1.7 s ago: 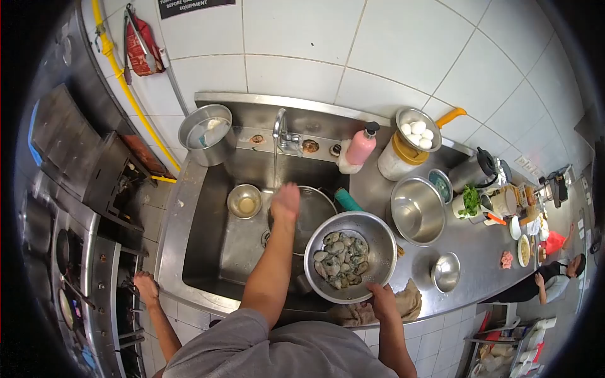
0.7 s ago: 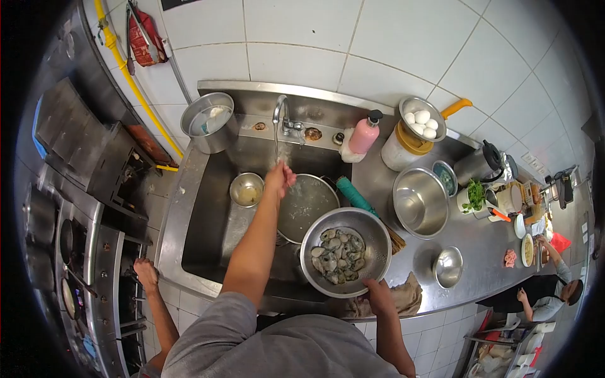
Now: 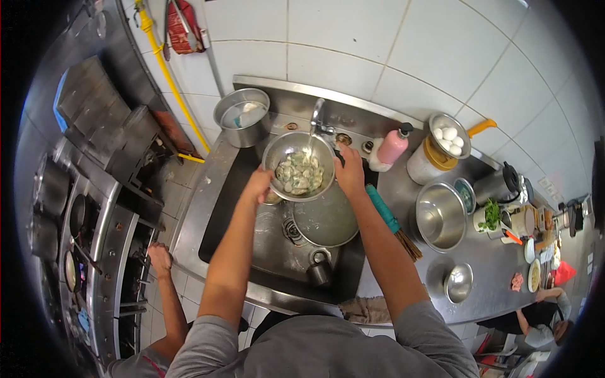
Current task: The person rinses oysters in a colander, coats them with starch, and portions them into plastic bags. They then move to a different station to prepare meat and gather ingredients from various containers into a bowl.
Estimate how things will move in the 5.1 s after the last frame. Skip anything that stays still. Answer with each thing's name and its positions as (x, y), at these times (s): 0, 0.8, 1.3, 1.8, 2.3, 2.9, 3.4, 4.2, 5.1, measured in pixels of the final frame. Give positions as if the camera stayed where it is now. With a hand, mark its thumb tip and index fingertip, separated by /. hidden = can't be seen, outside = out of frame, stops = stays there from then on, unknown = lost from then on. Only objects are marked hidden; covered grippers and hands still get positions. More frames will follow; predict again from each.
steel colander: (299, 166) (294, 160) (308, 155) stops
left hand: (273, 176)/(274, 166) (277, 183)/(273, 171) (291, 179)/(281, 164) (286, 178)/(281, 167) (286, 180)/(282, 168) (285, 180)/(279, 167) (288, 175)/(283, 165) (290, 178)/(282, 166) (285, 176)/(281, 162)
right hand: (335, 159)/(343, 148) (302, 142)/(298, 137) (292, 178)/(293, 164) (302, 146)/(304, 139) (299, 142)/(314, 140) (304, 154)/(307, 141) (302, 143)/(306, 139) (310, 133)/(306, 134) (303, 165)/(301, 157)

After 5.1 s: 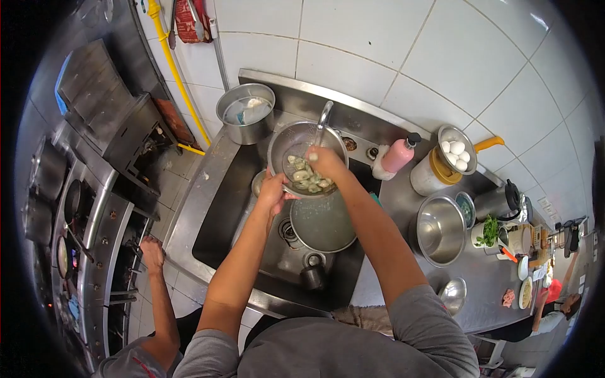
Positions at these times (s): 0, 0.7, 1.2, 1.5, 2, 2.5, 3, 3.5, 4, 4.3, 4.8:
pile of shucked oysters: (307, 175) (297, 166) (311, 167) (310, 167) (302, 176) (304, 174) (313, 175) (297, 174) (308, 167) (296, 167) (308, 173)
left hand: (286, 179)/(283, 164) (292, 179)/(280, 162) (291, 181)/(287, 169) (292, 182)/(287, 168) (293, 186)/(290, 174) (292, 183)/(289, 169) (288, 187)/(286, 175) (294, 185)/(286, 169) (290, 184)/(286, 171) (290, 182)/(285, 170) (290, 187)/(292, 176)
right hand: (306, 168)/(305, 159) (298, 189)/(298, 168) (307, 133)/(306, 129) (313, 133)/(309, 126) (296, 182)/(296, 171) (301, 170)/(294, 162) (306, 144)/(306, 144) (295, 188)/(296, 175) (308, 136)/(305, 129) (299, 180)/(298, 166) (304, 156)/(301, 148)

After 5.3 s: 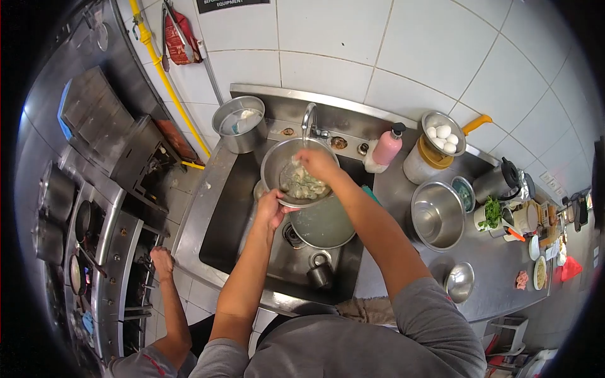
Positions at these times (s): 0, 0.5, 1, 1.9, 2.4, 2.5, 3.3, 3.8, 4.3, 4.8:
steel colander: (300, 172) (307, 172) (300, 176) (321, 217) (323, 226) (326, 224) (444, 209) (441, 217) stops
pile of shucked oysters: (303, 180) (297, 183) (302, 182) (319, 233) (324, 237) (326, 235) (433, 215) (436, 223) (430, 222) (430, 222)
small steel bowl: (459, 282) (459, 282) (459, 282) (459, 282) (459, 282) (459, 282) (459, 282) (459, 282) (461, 283) (418, 295)
left hand: (281, 195)/(279, 185) (289, 196)/(288, 185) (283, 200)/(280, 187) (312, 223)/(329, 215) (319, 227)/(333, 218) (320, 225)/(334, 216) (313, 137)/(315, 144) (327, 137)/(326, 140) (295, 145)/(299, 153) (356, 245)/(358, 247)
right hand: (301, 165)/(300, 163) (294, 186)/(290, 176) (311, 148)/(312, 136) (355, 231)/(358, 219) (363, 237)/(367, 222) (367, 236)/(369, 222) (453, 243)/(454, 239) (451, 240)/(456, 243) (448, 298)/(460, 296) (406, 324)/(414, 318)

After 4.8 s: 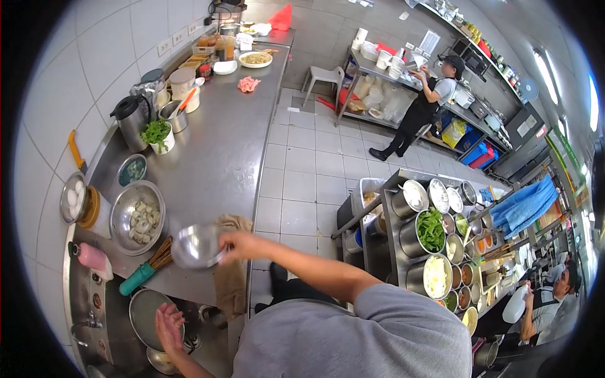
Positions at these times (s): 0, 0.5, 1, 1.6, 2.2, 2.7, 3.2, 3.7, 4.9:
steel colander: (137, 216) (137, 216) (137, 216) (130, 214) (162, 161) (173, 154) (142, 210) stops
pile of shucked oysters: (143, 221) (143, 221) (143, 221) (136, 221) (175, 169) (215, 186) (255, 163) (305, 134) hidden
small steel bowl: (199, 246) (268, 206) (267, 186) (226, 189) (199, 177) (213, 175) (255, 149) (314, 118) (409, 136)
left hand: (159, 311)/(164, 305) (180, 274)/(185, 269) (142, 245)/(134, 253) (111, 234)/(108, 237) (142, 183)/(139, 185) (158, 179)/(158, 186) (127, 235)/(116, 239) (298, 117)/(296, 121) (409, 128)/(408, 137)
right hand: (222, 265)/(221, 251) (296, 199)/(281, 218) (288, 176)/(284, 191) (239, 180)/(227, 167) (212, 168)/(208, 160) (229, 169)/(224, 160) (271, 148)/(268, 139) (323, 115)/(320, 112) (405, 132)/(410, 137)

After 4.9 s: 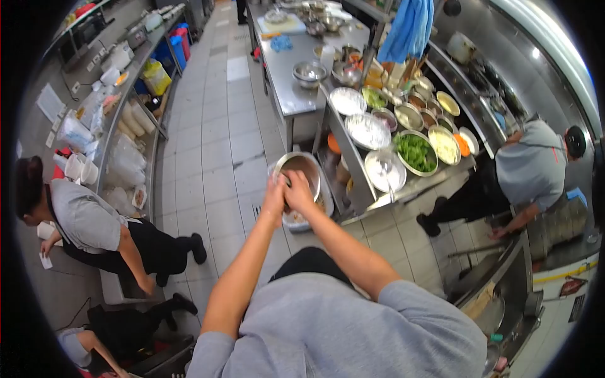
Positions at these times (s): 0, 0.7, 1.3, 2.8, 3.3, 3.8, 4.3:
pile of shucked oysters: hidden (252, 226) (291, 237) (332, 246) (372, 259) (427, 251) (434, 242)
small steel bowl: (298, 176) (254, 223) (293, 237) (334, 247) (376, 260) (432, 250) (442, 241)
single oyster: hidden hidden hidden (348, 258) (437, 259) (506, 281) hidden
left hand: (284, 176)/(281, 173) (239, 226)/(248, 224) (285, 230)/(288, 233) (332, 239)/(330, 240) (376, 250)/(372, 252) (433, 240)/(428, 242) (447, 233)/(438, 237)
right hand: (280, 181)/(283, 170) (273, 245)/(267, 238) (306, 260)/(305, 257) (350, 258)/(350, 256) (439, 262)/(440, 258) (509, 281)/(510, 281) (503, 323)/(504, 326)

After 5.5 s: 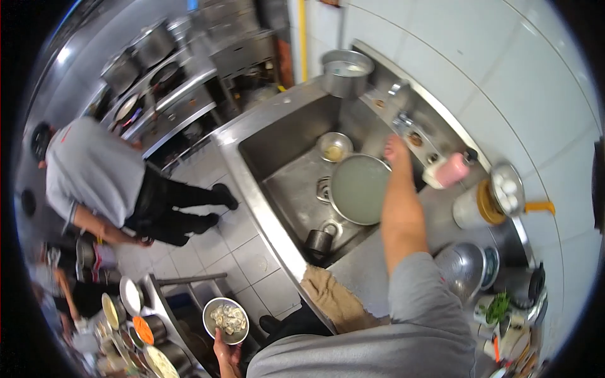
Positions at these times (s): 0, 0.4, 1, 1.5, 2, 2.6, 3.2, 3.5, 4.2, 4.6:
pile of shucked oysters: (228, 318) (220, 330) outside outside outside outside outside outside stops
small steel bowl: (226, 321) (219, 333) outside outside outside outside outside outside outside outside
left hand: (214, 329)/(224, 325) (213, 344)/(218, 336) outside outside outside outside outside outside outside outside
right hand: (392, 133)/(392, 135) (385, 125)/(382, 120) outside outside unknown

